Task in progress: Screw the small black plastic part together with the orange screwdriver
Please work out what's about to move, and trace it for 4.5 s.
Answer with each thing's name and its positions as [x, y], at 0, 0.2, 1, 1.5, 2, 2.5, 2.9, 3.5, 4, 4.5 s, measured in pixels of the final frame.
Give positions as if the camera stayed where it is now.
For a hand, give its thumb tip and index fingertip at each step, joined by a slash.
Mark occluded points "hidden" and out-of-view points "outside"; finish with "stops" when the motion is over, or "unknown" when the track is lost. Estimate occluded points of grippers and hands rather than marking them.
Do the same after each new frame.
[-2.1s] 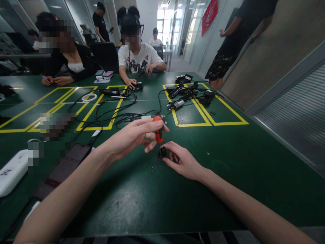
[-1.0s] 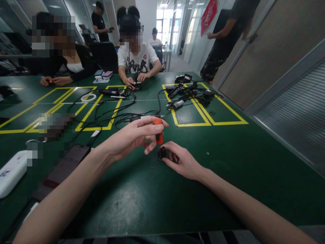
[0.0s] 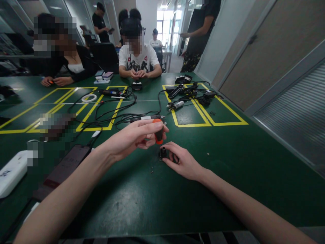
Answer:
left hand: [169, 122]/[167, 133] [164, 115]/[166, 131] [170, 122]/[166, 134] [167, 122]/[164, 131] [167, 120]/[165, 131] [163, 118]/[165, 130] [161, 112]/[167, 131] [164, 117]/[166, 133] [167, 122]/[166, 132] [168, 123]/[165, 131]

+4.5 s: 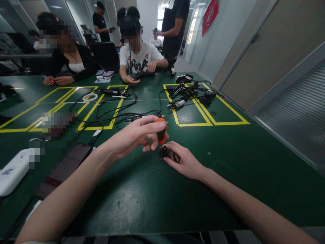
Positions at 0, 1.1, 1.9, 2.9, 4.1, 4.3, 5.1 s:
left hand: [170, 122]/[167, 130] [167, 119]/[166, 130] [170, 122]/[167, 134] [163, 139]/[175, 109] [166, 138]/[183, 116] [166, 136]/[185, 113] [165, 135]/[178, 119]

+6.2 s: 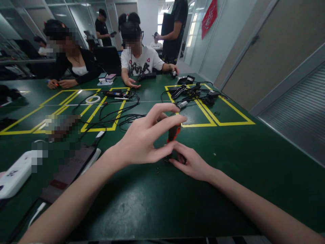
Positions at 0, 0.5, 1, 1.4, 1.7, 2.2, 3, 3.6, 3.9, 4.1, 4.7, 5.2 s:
orange and black stubby screwdriver: [173, 133] [173, 132] [170, 132] [171, 131] [171, 132] [171, 131] [166, 131] [168, 133] [170, 137] [165, 132] stops
left hand: [172, 140]/[189, 123] [173, 138]/[185, 124] [174, 137]/[180, 125] [170, 135]/[184, 123] [167, 134]/[186, 123] [168, 133]/[186, 116] [169, 135]/[177, 125] [171, 132]/[177, 125] [179, 127]/[172, 124] [172, 120]/[174, 120] [173, 123]/[172, 120] [171, 120]/[169, 118]

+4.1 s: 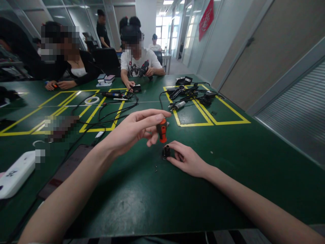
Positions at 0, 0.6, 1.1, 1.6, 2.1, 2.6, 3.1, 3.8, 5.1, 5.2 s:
left hand: [169, 119]/[171, 119] [170, 122]/[169, 119] [168, 118]/[166, 117] [171, 119]/[166, 117] [168, 117]/[169, 120] [169, 117]/[167, 119] [168, 114]/[164, 123] [170, 117]/[165, 121] [172, 121]/[168, 125] [172, 121]/[168, 128]

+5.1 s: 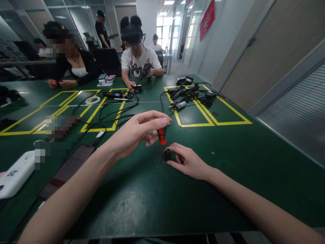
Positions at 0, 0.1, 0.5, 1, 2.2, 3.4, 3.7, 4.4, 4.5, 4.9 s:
orange and black stubby screwdriver: [161, 133] [161, 133] [166, 134] [167, 137] [166, 135] [166, 132] [163, 131] [166, 132] stops
left hand: [173, 122]/[169, 125] [173, 122]/[169, 128] [174, 125]/[173, 125] [178, 127]/[176, 129] [173, 125]/[173, 127] [173, 122]/[171, 124] [170, 119]/[169, 126] [170, 120]/[174, 126] [172, 123]/[174, 124] [174, 122]/[171, 127]

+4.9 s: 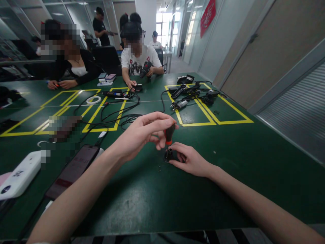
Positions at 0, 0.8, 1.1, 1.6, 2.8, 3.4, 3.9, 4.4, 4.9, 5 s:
left hand: [178, 123]/[175, 127] [181, 128]/[180, 130] [181, 126]/[177, 129] [182, 128]/[176, 127] [178, 128]/[178, 125] [180, 126]/[176, 128] [177, 121]/[173, 128] [174, 121]/[175, 126] [175, 119]/[178, 126] [172, 116]/[176, 125]

